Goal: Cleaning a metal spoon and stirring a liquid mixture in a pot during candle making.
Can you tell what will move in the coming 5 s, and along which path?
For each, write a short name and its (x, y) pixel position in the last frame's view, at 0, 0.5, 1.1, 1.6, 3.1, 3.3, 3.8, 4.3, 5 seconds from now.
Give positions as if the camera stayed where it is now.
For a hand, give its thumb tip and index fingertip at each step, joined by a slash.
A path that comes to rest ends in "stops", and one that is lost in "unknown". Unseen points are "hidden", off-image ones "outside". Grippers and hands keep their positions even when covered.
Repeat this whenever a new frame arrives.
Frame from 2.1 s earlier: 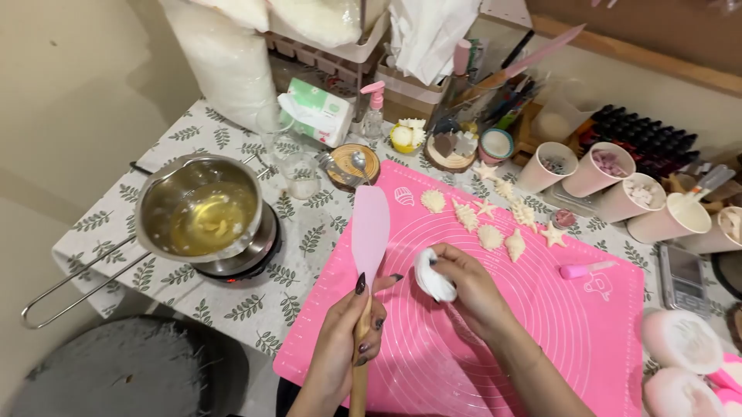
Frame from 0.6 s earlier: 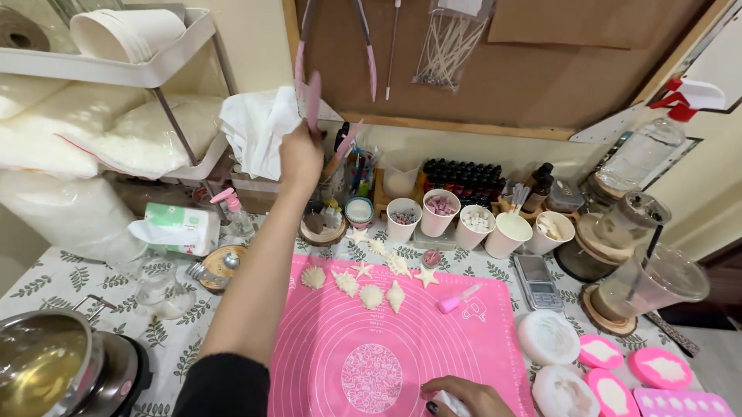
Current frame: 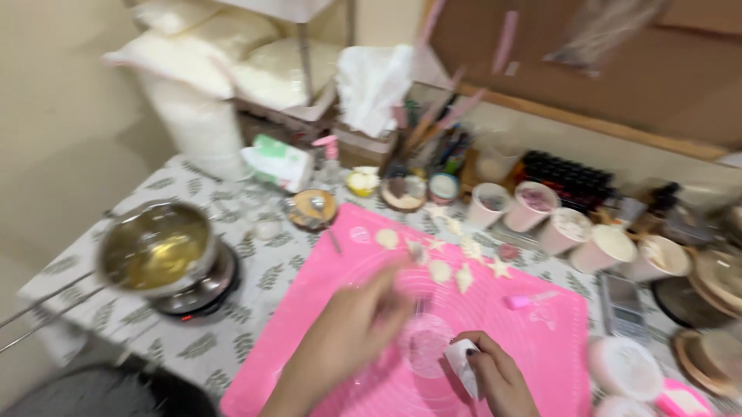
crumpled white tissue: (463, 363) (373, 358) (335, 356) (341, 339) (340, 323) stops
steel melting pot with wire handle: (156, 249) (156, 249) (160, 267) (156, 260) (166, 259) (163, 261) (152, 251) (153, 260) (167, 264)
metal spoon: (328, 226) (328, 226) (328, 226) (328, 226) (222, 223) (208, 236) (211, 229) (214, 241) (221, 231)
left hand: (408, 306)/(409, 270) (2, 368)/outside (104, 360)/(114, 358) (109, 346)/(120, 349) (119, 342)/(140, 351) (118, 344)/(138, 354) (105, 340)/(125, 347) (122, 333)/(139, 345) (133, 337)/(149, 348)
right hand: (476, 357)/(458, 344) (374, 352)/(366, 343) (338, 347)/(329, 341) (343, 332)/(337, 326) (238, 230)/(230, 219) (233, 241)/(218, 231) (233, 241)/(226, 234) (241, 241)/(233, 235) (242, 234)/(238, 228)

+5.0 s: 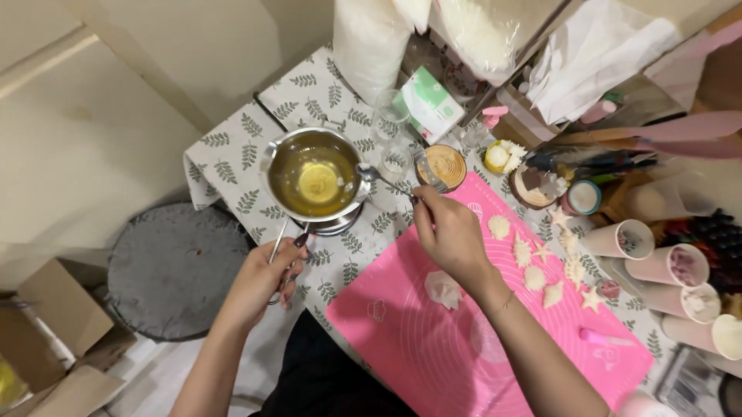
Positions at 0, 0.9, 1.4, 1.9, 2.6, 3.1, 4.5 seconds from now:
steel melting pot with wire handle: (315, 175) (306, 179) (311, 179) (306, 181) (300, 179) stops
metal spoon: (391, 185) (363, 191) (366, 189) (366, 201) (350, 208) (345, 230) (332, 185)
left hand: (295, 248)/(303, 260) (292, 247)/(298, 262) (283, 242)/(285, 258) (270, 244)/(272, 258) stops
right hand: (417, 206)/(414, 196) (380, 223)/(383, 217) (387, 218)/(388, 206) (388, 227)/(388, 216) (368, 238)/(368, 229) (356, 261)/(358, 253) (355, 209)/(358, 202)

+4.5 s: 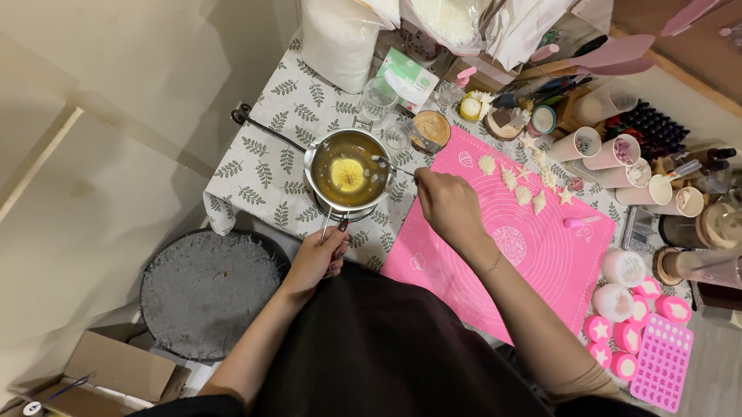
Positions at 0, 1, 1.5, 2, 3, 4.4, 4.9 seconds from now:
metal spoon: (398, 169) (397, 185) (385, 194) (385, 196) (399, 195) (398, 191) (391, 201)
left hand: (341, 230)/(347, 243) (334, 233)/(339, 240) (327, 232)/(328, 244) stops
right hand: (421, 182)/(420, 176) (416, 206)/(417, 197) (411, 223)/(411, 216) (409, 222)/(409, 215) (412, 224)/(413, 214) stops

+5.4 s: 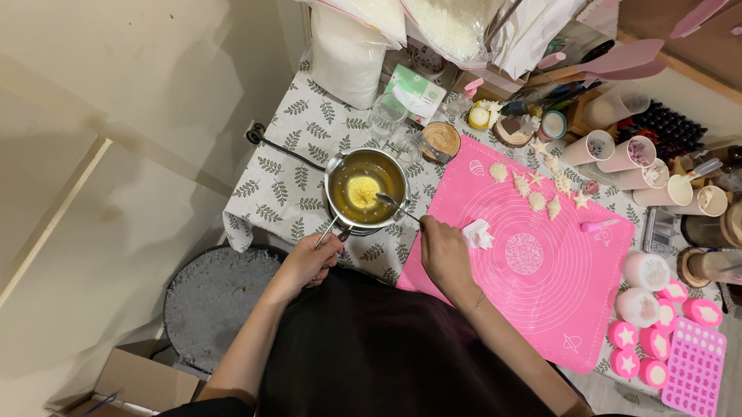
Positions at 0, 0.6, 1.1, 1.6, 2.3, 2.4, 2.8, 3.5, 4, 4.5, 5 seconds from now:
metal spoon: (401, 210) (410, 205) (411, 209) (406, 209) (393, 206) (395, 203) (370, 213) (359, 212) (407, 206) (467, 167) (452, 156)
left hand: (340, 241)/(339, 254) (339, 243)/(340, 257) (332, 245)/(321, 231) (311, 208)/(310, 205) (323, 218)/(324, 209) (326, 221)/(314, 197) (372, 234)/(376, 234) (370, 224)/(380, 217) (428, 223)/(432, 213) (431, 239)/(414, 211) (362, 236)/(337, 212)
right hand: (424, 231)/(422, 223) (431, 230)/(428, 223) (433, 235)/(422, 235) (429, 237)/(420, 238) (414, 236)/(404, 236) (416, 236)/(408, 232) (393, 241)/(384, 241) (457, 239)/(453, 250) (451, 236)/(439, 233) (492, 189)/(483, 189) (475, 169)/(468, 171)

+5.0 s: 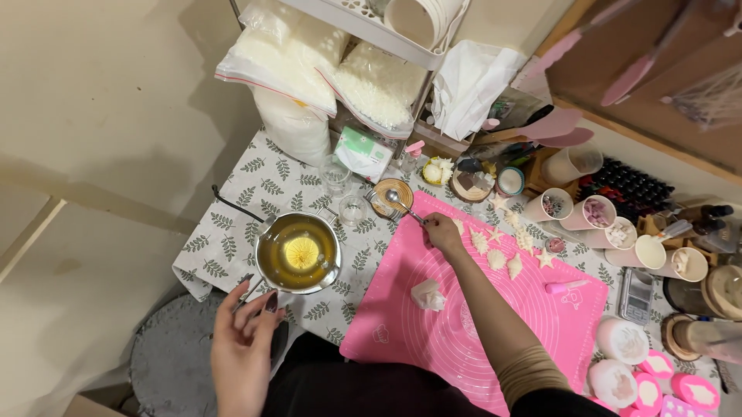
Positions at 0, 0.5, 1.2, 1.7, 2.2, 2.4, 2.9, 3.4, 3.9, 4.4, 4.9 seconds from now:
green and white tissue pack: (363, 154) (350, 150) (349, 132) (359, 131) (360, 129) (351, 127) (366, 134) stops
clear bottle with pink pump: (408, 161) (408, 161) (408, 161) (408, 161) (408, 161) (408, 161) (408, 161) (416, 152) (476, 264) (512, 264) (493, 249)
left hand: (268, 311)/(248, 284) (243, 297)/(216, 274) (216, 281)/(193, 264) (229, 284)/(213, 266) (231, 287)/(216, 265) (233, 287)/(217, 266) (226, 292)/(207, 270) (229, 277)/(201, 251) (412, 283)/(407, 254) (553, 286)/(530, 246) (518, 271)/(504, 251)
right hand: (427, 223)/(421, 225) (364, 174)/(372, 139) (353, 136)/(360, 151) (375, 114)/(370, 124) (380, 112)/(384, 114) (358, 115)/(369, 105) (383, 155)/(386, 141) (411, 144)/(419, 139) (503, 225)/(486, 233) (579, 244)/(554, 234) (547, 244)/(527, 232)

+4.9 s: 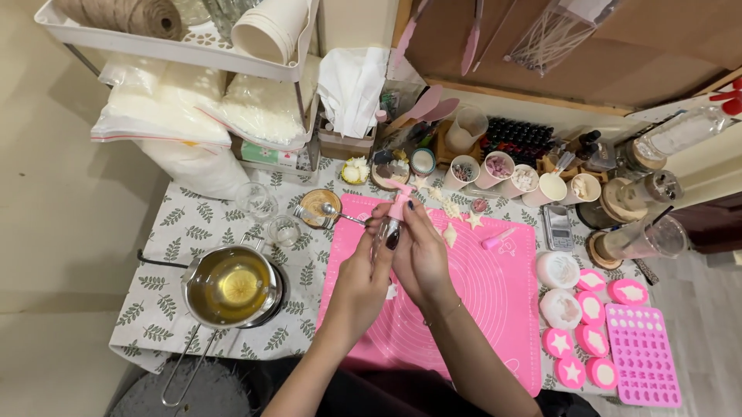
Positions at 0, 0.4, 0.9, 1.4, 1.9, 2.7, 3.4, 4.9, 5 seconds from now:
metal spoon: (344, 215) (344, 215) (344, 215) (344, 215) (344, 215) (344, 215) (343, 212) (126, 324) (130, 327)
clear bottle with pink pump: (390, 227) (350, 233) (320, 249) (327, 271) (323, 268) (382, 272) (483, 262) (277, 289) (273, 300)
left hand: (389, 240)/(385, 225) (358, 253)/(344, 236) (329, 267)/(319, 257) (329, 281)/(328, 276) (325, 279)/(321, 264) (380, 297)/(385, 267) (362, 213)/(351, 218) (37, 361)/(106, 332) (50, 358)/(115, 330)
right hand: (409, 208)/(391, 203) (352, 211)/(350, 208) (331, 219)/(323, 222) (343, 239)/(330, 237) (377, 232)/(364, 226) (377, 284)/(388, 235) (485, 248)/(494, 212) (267, 254)/(252, 229) (261, 279)/(255, 237)

